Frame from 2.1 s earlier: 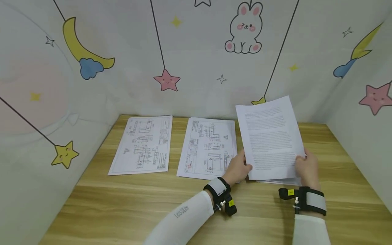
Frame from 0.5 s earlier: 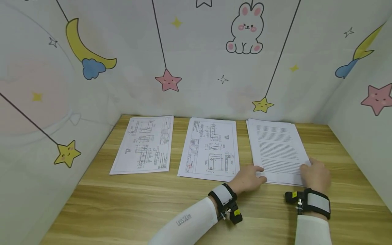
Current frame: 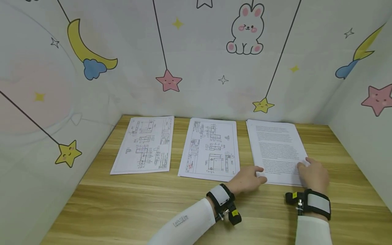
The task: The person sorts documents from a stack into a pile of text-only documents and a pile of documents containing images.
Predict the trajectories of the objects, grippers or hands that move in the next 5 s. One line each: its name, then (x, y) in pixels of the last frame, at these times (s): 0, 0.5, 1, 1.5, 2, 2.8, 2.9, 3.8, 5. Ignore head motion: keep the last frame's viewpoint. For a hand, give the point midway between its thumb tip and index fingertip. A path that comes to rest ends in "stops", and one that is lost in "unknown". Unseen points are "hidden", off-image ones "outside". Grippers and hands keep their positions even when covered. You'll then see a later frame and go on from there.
left hand: (260, 173) (235, 159) (205, 143) (172, 138) (141, 140) (127, 148) (128, 149) (132, 152) (137, 154)
right hand: (298, 161) (281, 150) (253, 143) (231, 144) (205, 143) (167, 150) (166, 151) stops

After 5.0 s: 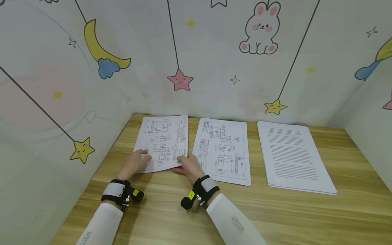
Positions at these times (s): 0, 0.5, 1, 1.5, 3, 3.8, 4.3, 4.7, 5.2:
technical drawing sheet: (161, 142) (164, 137) (172, 133) (192, 134) (221, 147) stops
left hand: (147, 153) (141, 145) (147, 142) (169, 143) (197, 150) (196, 155) (193, 151) (183, 148) (162, 146)
right hand: (175, 154) (179, 150) (189, 149) (209, 149) (240, 151) (239, 157) (239, 153) (227, 148) (200, 147)

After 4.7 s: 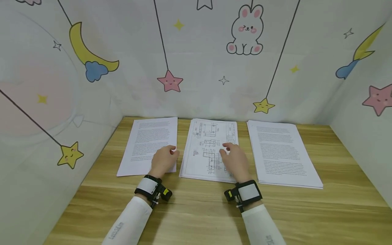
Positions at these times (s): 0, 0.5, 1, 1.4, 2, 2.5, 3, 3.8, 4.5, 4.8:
printed text sheet: (151, 144) (151, 144) (151, 144) (151, 144) (151, 145) (150, 146) (149, 147) (151, 142) (170, 137) (181, 136)
left hand: (174, 149) (153, 148) (140, 150) (131, 151) (132, 152) (126, 150) (128, 154) (129, 154) (148, 149) (159, 147)
right hand: (217, 147) (191, 147) (172, 148) (162, 153) (163, 151) (165, 151) (167, 153) (178, 151) (192, 144) (201, 144)

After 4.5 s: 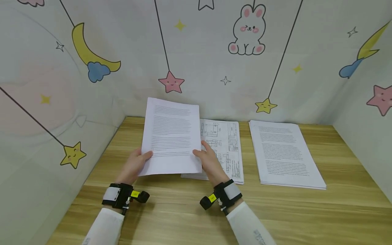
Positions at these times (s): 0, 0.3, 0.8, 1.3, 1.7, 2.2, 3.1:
printed text sheet: (172, 137) (183, 136) (200, 133) (216, 130) (231, 131) (250, 131) hidden
left hand: (150, 149) (161, 147) (176, 146) (192, 143) (206, 147) (223, 149) unknown
right hand: (194, 144) (202, 144) (218, 143) (235, 141) (249, 141) (269, 142) unknown

